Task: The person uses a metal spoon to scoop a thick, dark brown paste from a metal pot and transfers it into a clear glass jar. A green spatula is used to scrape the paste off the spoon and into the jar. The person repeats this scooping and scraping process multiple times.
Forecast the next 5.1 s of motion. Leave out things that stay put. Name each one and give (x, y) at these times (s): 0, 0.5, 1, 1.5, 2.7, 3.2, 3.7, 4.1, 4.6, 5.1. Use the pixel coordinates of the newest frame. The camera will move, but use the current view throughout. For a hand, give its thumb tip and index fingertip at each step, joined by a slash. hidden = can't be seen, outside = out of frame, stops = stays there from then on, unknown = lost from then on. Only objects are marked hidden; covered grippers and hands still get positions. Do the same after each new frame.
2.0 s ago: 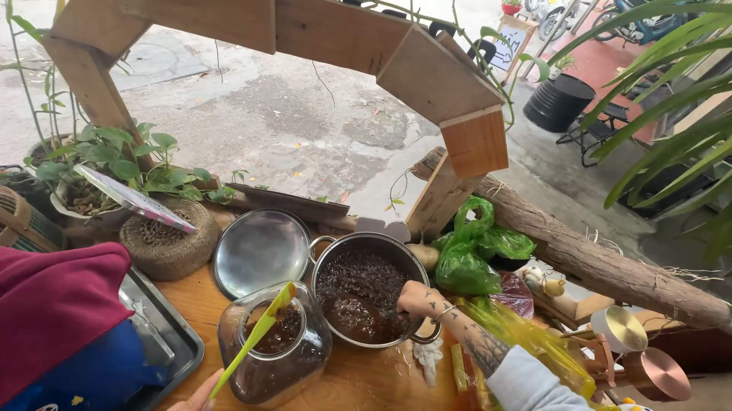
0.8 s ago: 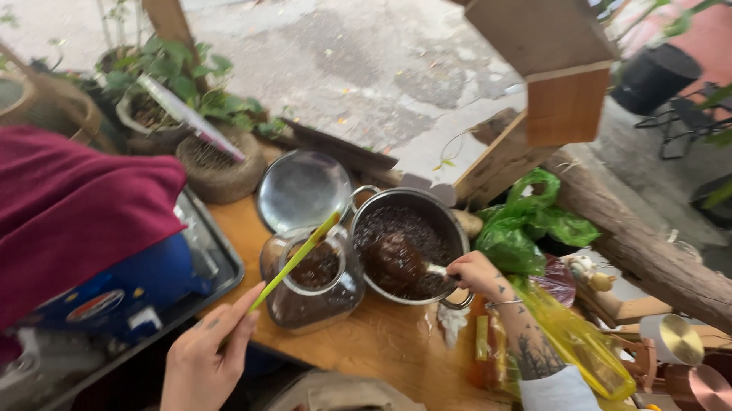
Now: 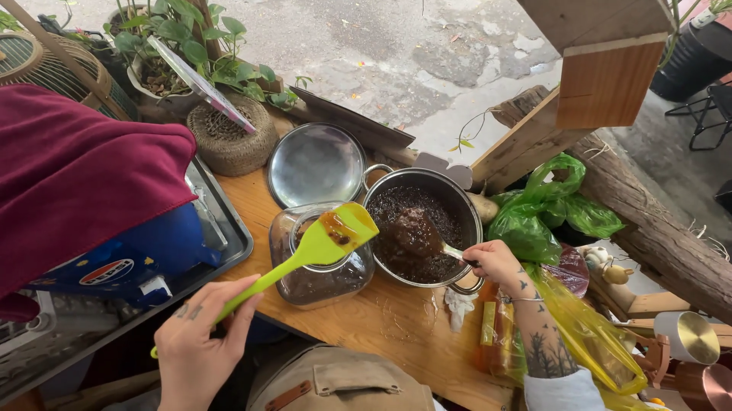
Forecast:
green silicone spatula: (276, 275) (285, 259) (300, 256) (383, 199) (237, 246) (237, 244) (236, 236) (227, 229) (210, 229) (217, 247)
large metal spoon (ladle): (436, 244) (444, 239) (492, 185) (506, 166) (370, 210) (364, 223) (363, 220) (361, 212) (358, 208) (359, 205)
left hand: (258, 294)/(256, 278) (259, 291)/(251, 284) (289, 267)/(290, 252) (381, 201)/(377, 201) (227, 238)/(227, 243) (225, 236)/(230, 241) (215, 228)/(229, 230) (211, 222)/(217, 226) (177, 224)/(192, 232) (190, 238)/(204, 251)
right hand: (464, 255)/(458, 263) (472, 248)/(466, 260) (539, 202)/(528, 215) (564, 182)/(552, 202) (409, 224)/(398, 219) (399, 234)/(394, 233) (394, 230)/(390, 228) (390, 226)/(383, 223) stops

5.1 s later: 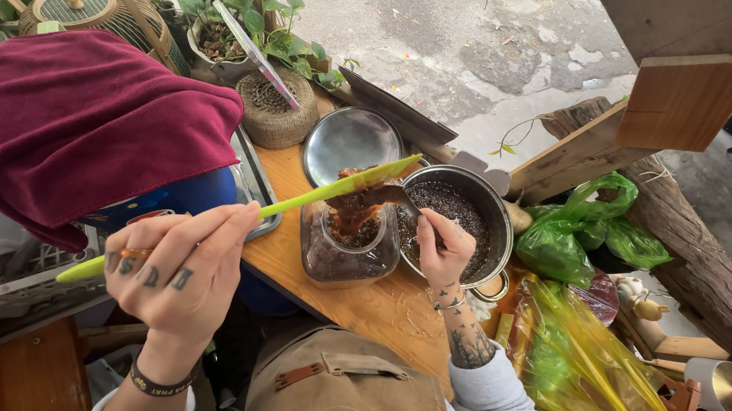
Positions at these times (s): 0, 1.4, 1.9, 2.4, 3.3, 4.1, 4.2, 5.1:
green silicone spatula: (268, 211) (277, 231) (284, 221) (287, 224) (285, 237) (283, 243) (287, 243) (306, 227)
large metal spoon (ladle): (398, 195) (406, 203) (403, 199) (402, 198) (409, 186) (406, 192) (410, 177) (469, 223)
left hand: (245, 198)/(254, 214) (250, 234)/(263, 237) (242, 219)/(269, 230) (251, 225)/(282, 228) (252, 238)/(280, 242) (267, 243)/(273, 251) (265, 241)/(278, 248) (289, 218)/(299, 232)
right hand: (424, 218)/(419, 212) (425, 221)/(421, 213) (423, 221)/(417, 216) (423, 220)/(416, 215) (433, 215)/(426, 211) (433, 220)/(424, 213) (438, 210)/(426, 205) (501, 246)/(495, 246)

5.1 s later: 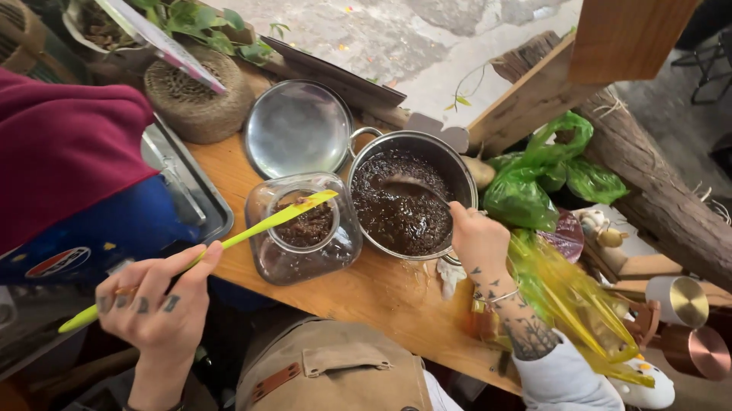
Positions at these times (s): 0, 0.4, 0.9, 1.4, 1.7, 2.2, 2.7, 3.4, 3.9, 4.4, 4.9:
green silicone spatula: (229, 243) (230, 241) (229, 241) (225, 237) (223, 241) (219, 247) (226, 247) (236, 193) (318, 145) (361, 159) (339, 160)
large metal spoon (ladle): (424, 192) (412, 207) (403, 216) (412, 230) (414, 230) (415, 235) (415, 234) (431, 215) (500, 143) (505, 134) (488, 120)
left hand: (204, 238)/(220, 250) (206, 236)/(219, 247) (206, 235)/(217, 245) (209, 232)/(214, 240) (212, 251)/(201, 241) (206, 260)/(199, 244) (207, 263)/(208, 250) (229, 220)/(228, 203) (314, 153)/(314, 162) (354, 169)/(368, 159) (324, 173)/(346, 160)
right hand: (460, 211)/(454, 211) (433, 222)/(438, 211) (426, 211)/(441, 230) (431, 218)/(444, 228) (434, 220)/(448, 231) (440, 223)/(444, 243) (446, 225)/(445, 246) (455, 216)/(456, 229) (544, 138)/(545, 174) (551, 128)/(545, 165) (535, 115)/(531, 151)

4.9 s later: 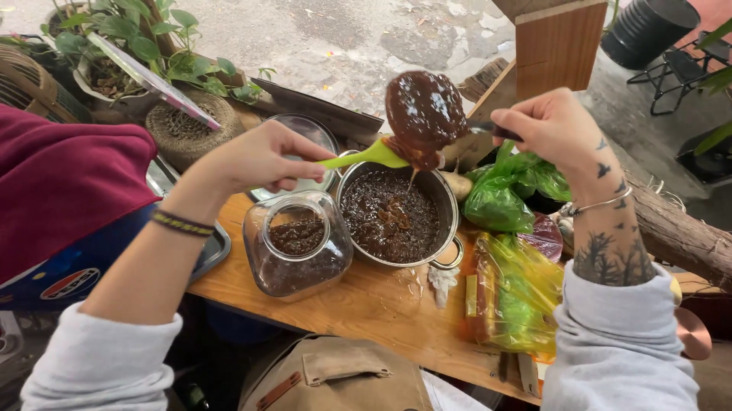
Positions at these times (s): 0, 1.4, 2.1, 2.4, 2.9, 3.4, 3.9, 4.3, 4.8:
green silicone spatula: (334, 163) (197, 241) (187, 237) (185, 237) (180, 237) (169, 241) (148, 238) (139, 231) (122, 225)
large metal spoon (ladle): (455, 122) (327, 184) (321, 184) (326, 186) (326, 188) (325, 187) (328, 184) (327, 190) (323, 192)
left hand: (322, 175)/(340, 165) (184, 254)/(203, 232) (174, 252)/(198, 227) (172, 252)/(198, 230) (164, 255)/(187, 227) (157, 258)/(179, 229) (134, 255)/(160, 223) (120, 248)/(144, 212) (114, 240)/(131, 212)
right hand: (492, 115)/(493, 144) (355, 185)/(355, 195) (349, 185)/(349, 197) (353, 186)/(352, 197) (354, 189)/(352, 198) (353, 190)/(352, 203) (355, 187)/(352, 197) (353, 191)/(350, 201) (349, 195)/(346, 204)

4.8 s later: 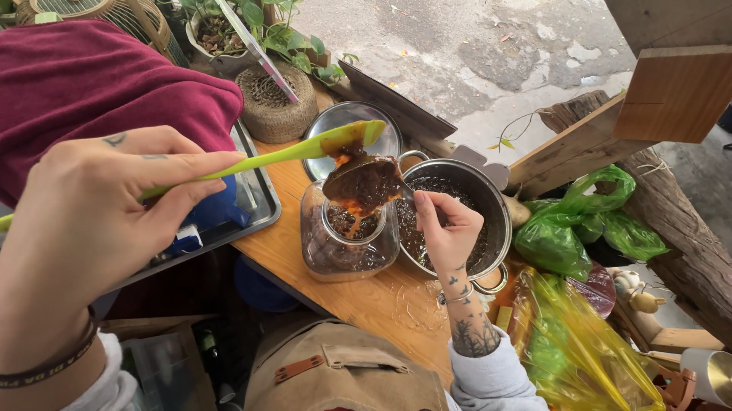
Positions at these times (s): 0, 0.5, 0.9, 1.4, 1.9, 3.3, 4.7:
green silicone spatula: (226, 170) (233, 167) (252, 179) (274, 192) (271, 195) (271, 219) (280, 219)
left hand: (217, 182)/(237, 159) (216, 173)/(235, 154) (209, 181)/(252, 167) (218, 178)/(235, 194) (179, 206)/(266, 181) (200, 242)/(269, 208) (246, 235)/(282, 209)

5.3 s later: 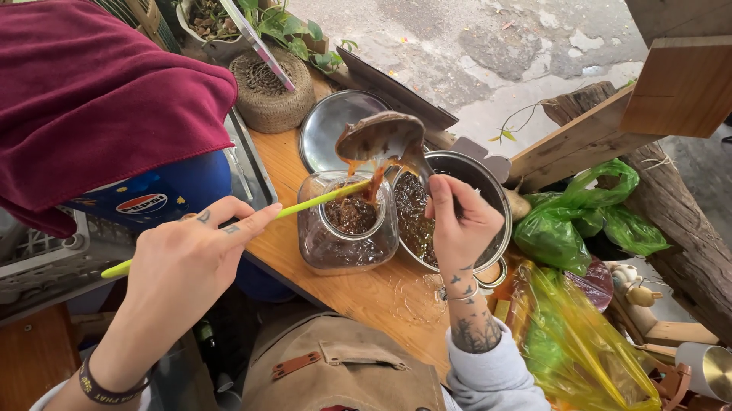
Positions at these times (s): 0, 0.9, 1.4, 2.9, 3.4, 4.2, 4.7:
large metal spoon (ladle): (413, 154) (509, 66) (466, 201) (429, 219) (432, 225) (436, 230) (448, 226)
left hand: (223, 232)/(278, 206) (236, 230)/(281, 210) (236, 226)/(285, 202) (239, 230)/(283, 205) (238, 228)/(279, 202) (241, 228)/(282, 203) (252, 233)/(280, 205)
right hand: (439, 178)/(428, 181) (542, 107)/(516, 121) (488, 220)/(481, 222) (443, 221)/(439, 225) (442, 226)/(443, 230) (453, 232)/(455, 237) (468, 232)/(471, 236)

